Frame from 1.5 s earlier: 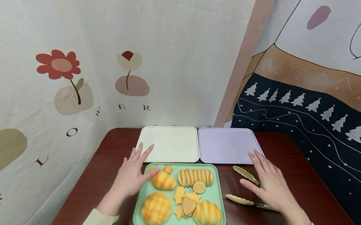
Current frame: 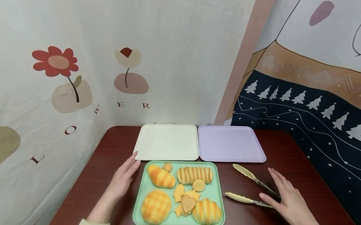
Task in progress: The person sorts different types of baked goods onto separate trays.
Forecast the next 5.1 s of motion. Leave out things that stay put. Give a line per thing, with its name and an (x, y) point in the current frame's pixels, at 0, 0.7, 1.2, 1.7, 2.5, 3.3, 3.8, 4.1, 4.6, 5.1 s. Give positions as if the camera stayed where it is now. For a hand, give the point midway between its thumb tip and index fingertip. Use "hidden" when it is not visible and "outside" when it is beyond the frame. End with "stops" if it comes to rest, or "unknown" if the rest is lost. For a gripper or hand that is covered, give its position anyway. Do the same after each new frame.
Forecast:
metal tongs with yellow tips: (258, 191) (258, 191) (258, 191) (258, 191) (261, 187) (259, 183) (251, 179) (244, 176) (236, 176) (232, 176)
left hand: (133, 157) (134, 164) (137, 170) (138, 174) stops
right hand: (260, 181) (257, 187) (254, 190) (253, 195) (255, 190) (255, 184) (245, 178) (238, 176) (229, 177) (227, 177)

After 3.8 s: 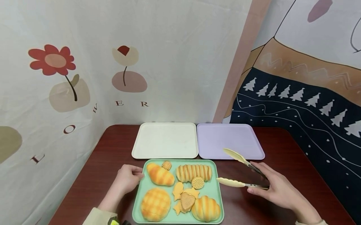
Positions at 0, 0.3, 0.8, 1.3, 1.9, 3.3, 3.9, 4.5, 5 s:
metal tongs with yellow tips: (249, 176) (242, 174) (233, 174) (230, 173) (229, 171) (228, 171) (227, 163) (222, 153) (217, 148)
long ridged bread roll: (194, 173) (194, 173) (194, 173) (194, 173) (194, 172) (194, 171) (193, 161) (189, 150) (185, 143)
right hand: (244, 175) (237, 174) (228, 175) (226, 175) (226, 174) (226, 174) (224, 167) (220, 157) (215, 150)

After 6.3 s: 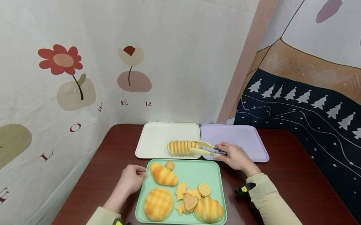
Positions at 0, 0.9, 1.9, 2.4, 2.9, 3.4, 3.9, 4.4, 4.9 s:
metal tongs with yellow tips: (212, 150) (212, 152) (215, 154) (210, 160) (203, 167) (196, 172) (190, 175) stops
right hand: (209, 152) (210, 153) (212, 156) (208, 163) (200, 170) (193, 174) (188, 179) (186, 181) (186, 181)

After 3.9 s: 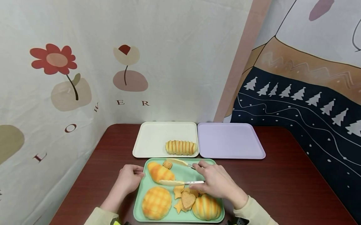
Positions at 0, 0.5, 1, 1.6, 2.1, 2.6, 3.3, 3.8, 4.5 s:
metal tongs with yellow tips: (188, 174) (186, 176) (186, 176) (186, 175) (191, 167) (196, 158) (200, 149) (203, 145) (208, 138)
orange croissant: (161, 173) (161, 173) (161, 173) (161, 173) (164, 163) (169, 153) (173, 143) (178, 140) (184, 133)
right hand: (186, 177) (184, 180) (184, 180) (185, 179) (190, 170) (195, 161) (200, 153) (203, 148) (207, 140)

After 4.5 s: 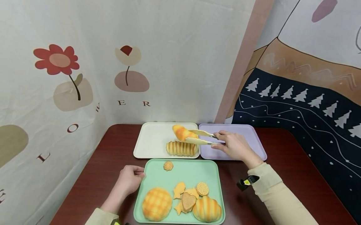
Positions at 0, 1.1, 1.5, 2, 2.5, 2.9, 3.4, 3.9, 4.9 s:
metal tongs with yellow tips: (209, 139) (208, 133) (208, 133) (206, 133) (207, 134) (209, 132) (213, 131) (220, 136) (229, 161)
right hand: (208, 141) (207, 134) (205, 134) (205, 134) (206, 134) (207, 133) (211, 133) (217, 137) (228, 165)

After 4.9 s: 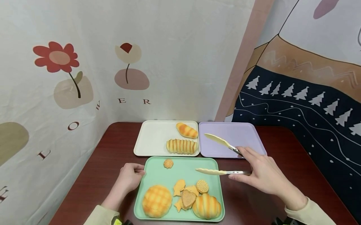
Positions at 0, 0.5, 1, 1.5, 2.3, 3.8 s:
metal tongs with yellow tips: (229, 159) (233, 176) (234, 190) (235, 200) (235, 206) (237, 194)
oval striped bun: (207, 206) (207, 206) (207, 206) (207, 206) (207, 206) (207, 193)
right hand: (227, 163) (231, 178) (232, 192) (233, 202) (234, 208) (237, 198)

